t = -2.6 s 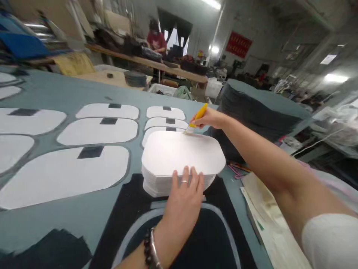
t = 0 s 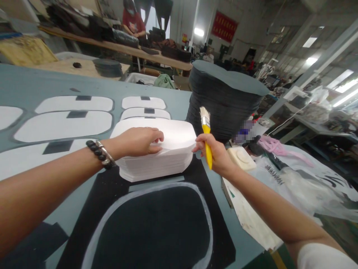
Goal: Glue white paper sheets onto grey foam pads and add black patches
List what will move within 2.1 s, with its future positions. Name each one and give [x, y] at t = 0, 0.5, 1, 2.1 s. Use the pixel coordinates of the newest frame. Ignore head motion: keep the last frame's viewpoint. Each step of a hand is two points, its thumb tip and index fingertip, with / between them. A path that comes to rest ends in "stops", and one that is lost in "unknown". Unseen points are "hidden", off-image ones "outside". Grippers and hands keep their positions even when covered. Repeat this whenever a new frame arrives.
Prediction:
yellow-handled glue brush: [206, 136] [173, 149] [164, 149] [198, 125]
left hand: [161, 148]/[160, 143] [159, 149]/[158, 148] [158, 149]/[160, 148] [152, 147]/[151, 147]
right hand: [199, 147]/[195, 142] [172, 164]/[161, 160] [162, 163]/[154, 160] [188, 133]/[188, 129]

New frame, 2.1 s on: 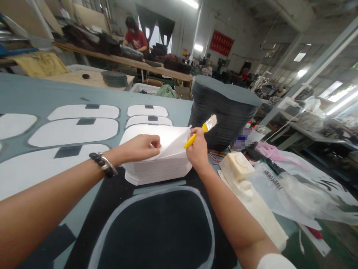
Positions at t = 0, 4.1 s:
yellow-handled glue brush: [200, 132] [225, 217]
white oval paper sheet: [158, 140] [161, 245]
right hand: [191, 139]/[191, 135] [214, 219]/[218, 215]

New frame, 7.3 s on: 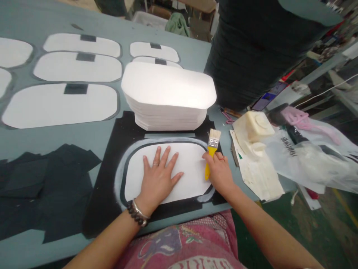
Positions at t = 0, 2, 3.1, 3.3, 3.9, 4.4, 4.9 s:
yellow-handled glue brush: [211, 152] [116, 176] [204, 132] [142, 142] [222, 162] [226, 183] [221, 202]
left hand: [178, 170]/[176, 153] [182, 188]/[186, 176] [176, 186]/[186, 174] [175, 186]/[184, 177] [181, 187]/[186, 173] [184, 189]/[186, 173] [184, 189]/[186, 173]
right hand: [212, 164]/[204, 158] [113, 185]/[113, 189] [195, 135]/[197, 141] [144, 141]/[148, 143] [215, 156]/[217, 166] [218, 172]/[219, 181] [214, 188]/[218, 201]

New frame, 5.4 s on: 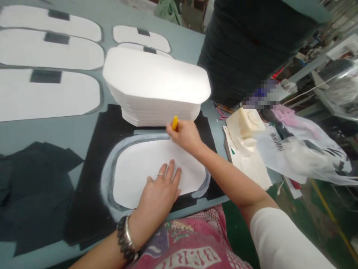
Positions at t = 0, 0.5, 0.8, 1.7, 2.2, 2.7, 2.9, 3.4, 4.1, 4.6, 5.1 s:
yellow-handled glue brush: [175, 125] [184, 142] [194, 159] [194, 174] [186, 171] [191, 154] [186, 145] [181, 143] [189, 131] [179, 130] [184, 134]
small black patch: hidden hidden hidden outside [52, 168] [167, 161] [165, 151] stops
left hand: [174, 187]/[179, 171] [180, 192]/[178, 171] [31, 186]/[39, 183] outside [30, 178]/[32, 176] [162, 159]/[159, 164] [161, 149]/[156, 155] [157, 147]/[152, 152] [168, 169]/[169, 157] stops
right hand: [163, 127]/[171, 134] [172, 141]/[176, 146] [183, 166]/[180, 154] [184, 178]/[179, 173] [173, 178]/[172, 173] [178, 159]/[182, 156] [176, 150]/[178, 147] [173, 148]/[174, 144] [178, 127]/[179, 136] [167, 126]/[176, 136] [175, 128]/[180, 139]

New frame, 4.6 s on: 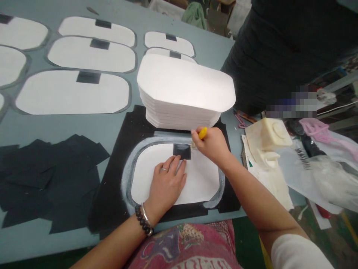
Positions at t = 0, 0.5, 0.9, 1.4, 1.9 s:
yellow-handled glue brush: [200, 136] [205, 141] [215, 170] [166, 199] [179, 188]
left hand: [183, 173]/[186, 162] [183, 173]/[186, 162] [179, 177]/[181, 163] [104, 218]/[106, 203] [123, 195]/[132, 199]
right hand: [189, 131]/[195, 142] [196, 134]/[200, 145] [202, 173]/[197, 168] [170, 217]/[168, 214] [185, 206]/[175, 204]

